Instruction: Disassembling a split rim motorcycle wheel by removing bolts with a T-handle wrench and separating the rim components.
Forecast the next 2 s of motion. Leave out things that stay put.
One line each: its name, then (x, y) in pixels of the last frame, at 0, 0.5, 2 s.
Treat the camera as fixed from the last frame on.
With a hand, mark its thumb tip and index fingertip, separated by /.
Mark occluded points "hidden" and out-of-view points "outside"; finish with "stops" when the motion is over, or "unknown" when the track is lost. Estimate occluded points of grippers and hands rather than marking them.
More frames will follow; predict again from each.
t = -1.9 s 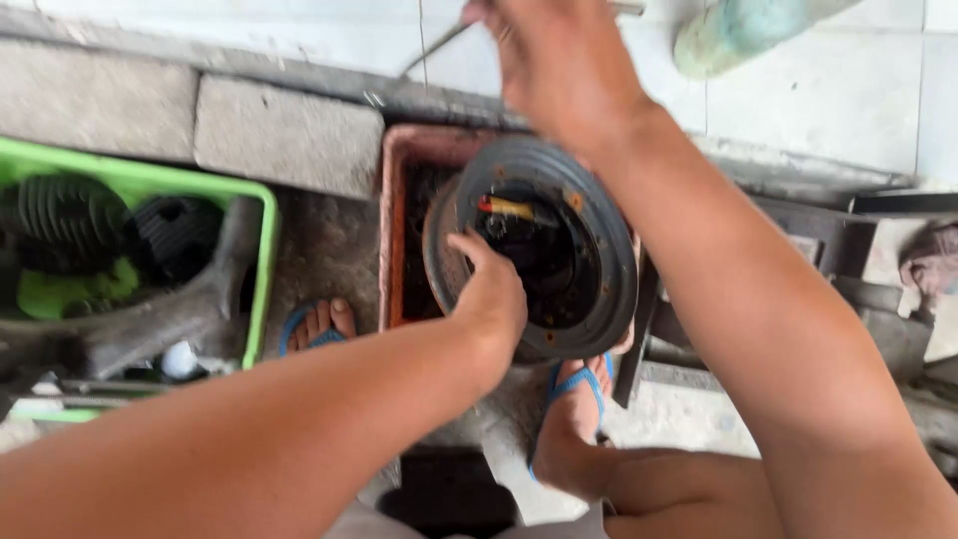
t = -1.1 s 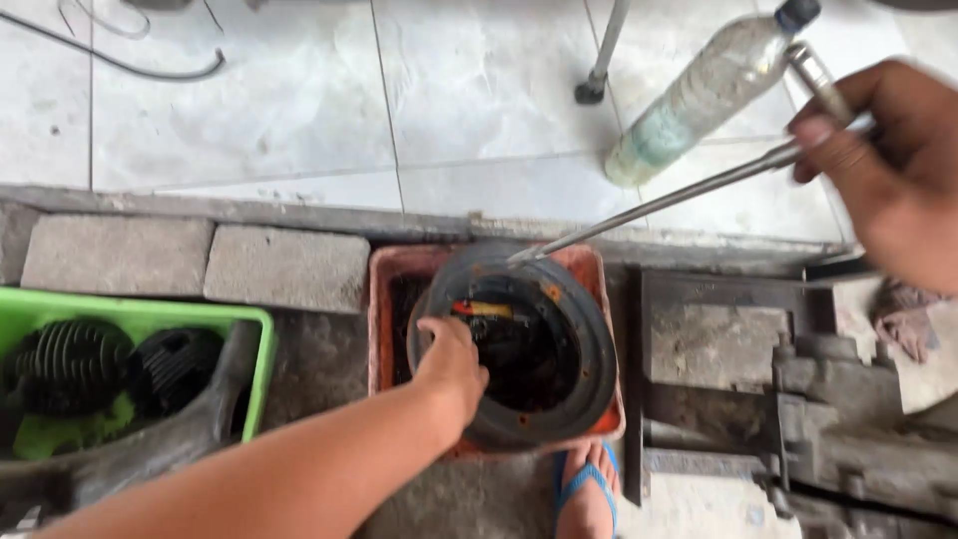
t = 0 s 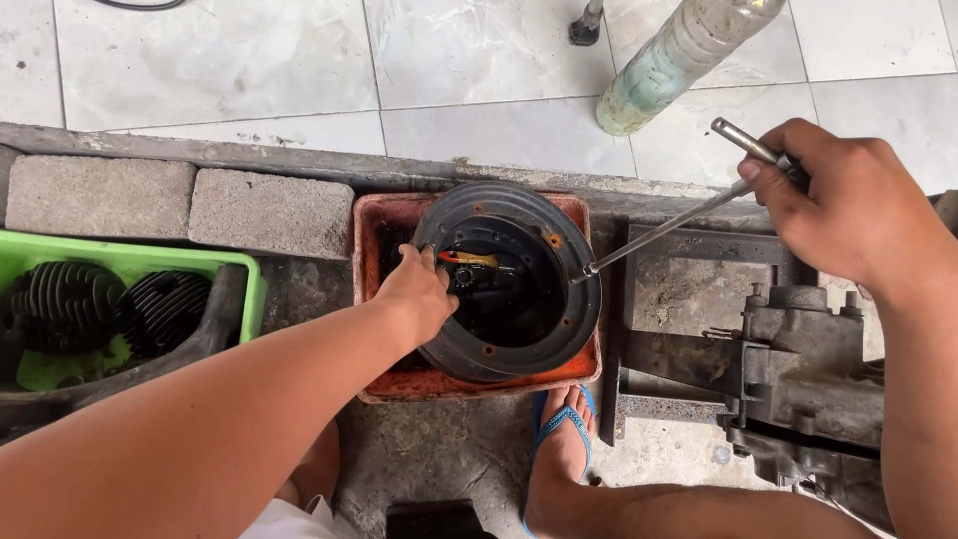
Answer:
right hand: (753, 170)/(768, 173) (756, 154)/(764, 166) (763, 201)/(768, 140)

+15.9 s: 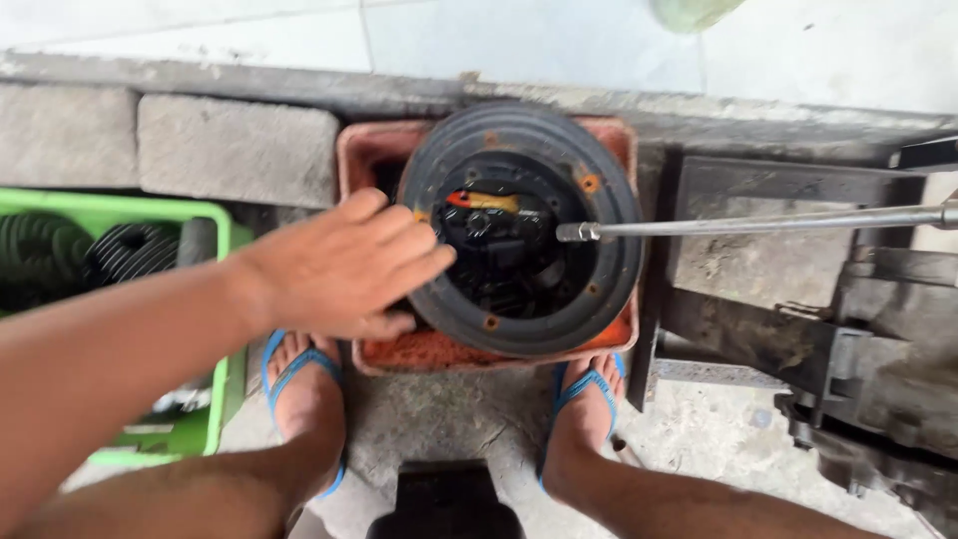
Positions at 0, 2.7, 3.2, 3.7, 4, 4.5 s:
T-handle socket wrench: hidden hidden (744, 165) (722, 145) (723, 152) (731, 143)
rusty split wheel rim: (518, 231) (462, 165) (452, 156) (460, 160) stops
left hand: (418, 322)/(423, 296) (370, 85)/(393, 112) (338, 79)/(324, 127) (334, 73)/(320, 54) (303, 54)/(334, 39) (284, 43)/(312, 16)

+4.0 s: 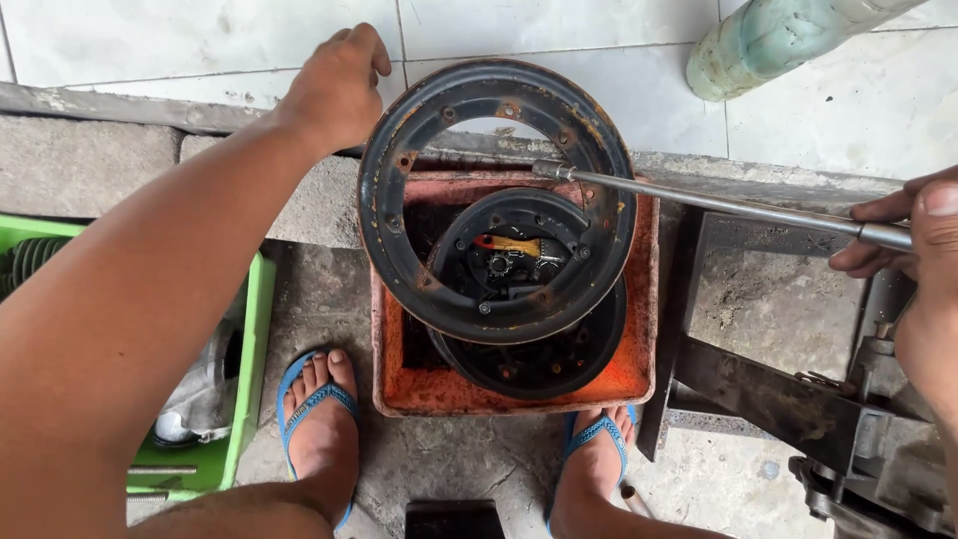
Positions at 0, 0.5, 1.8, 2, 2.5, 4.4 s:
T-handle socket wrench: (763, 213) (776, 207) (855, 230) (838, 266) (828, 313) hidden
rusty split wheel rim: (495, 201) (495, 201) (550, 238) stops
left hand: (349, 87)/(379, 74) (333, 78)/(362, 53) (572, 159)/(562, 152) (541, 130)/(547, 132) (570, 152)/(550, 136) (585, 162)/(564, 166)
right hand: (934, 187)/(884, 205) (940, 181)/(892, 201) outside outside/(951, 297) outside unknown

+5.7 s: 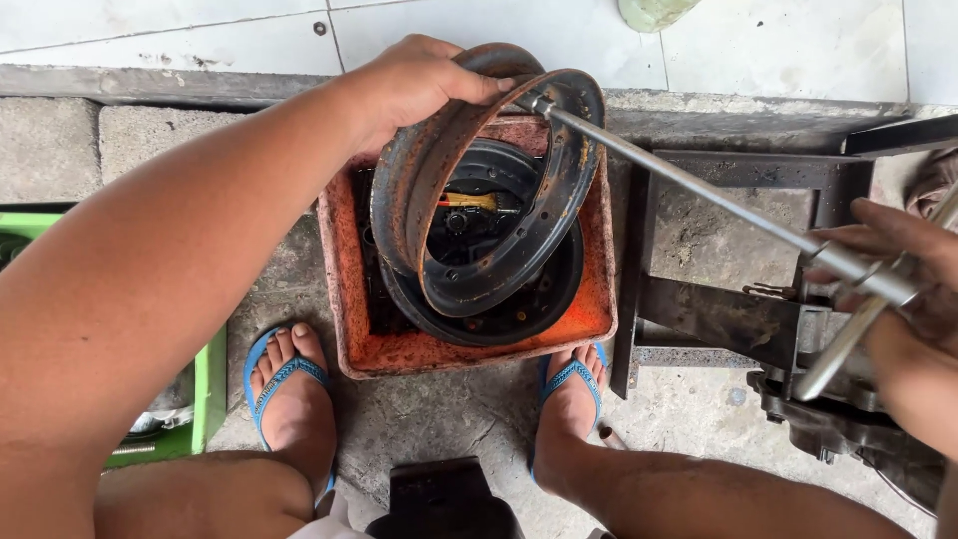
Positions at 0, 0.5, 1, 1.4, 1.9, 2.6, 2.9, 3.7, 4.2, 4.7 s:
T-handle socket wrench: (741, 211) (739, 227) (734, 205) (746, 203) (730, 219) (731, 215) (732, 199) (742, 262) (777, 246) (772, 25)
rusty split wheel rim: (488, 180) (494, 186) (491, 177) (494, 177) (493, 176) (493, 178) (493, 175) (492, 183) (501, 186) (515, 194)
left hand: (513, 88)/(495, 101) (514, 94)/(488, 92) (515, 83)/(499, 98) (517, 90)/(497, 103) (517, 87)/(501, 99) (516, 86)/(503, 95) (517, 85)/(503, 93) (515, 89)/(504, 98) (534, 92)/(510, 97) (555, 161)/(505, 114)
right hand: (854, 305)/(870, 209) (822, 298)/(829, 294) (838, 294)/(882, 182) (838, 259)/(825, 254) (845, 308)/(877, 189) (830, 288)/(803, 263) (836, 294)/(911, 202) (850, 288)/(831, 246) (872, 301)/(854, 272) (858, 43)/(831, 39)

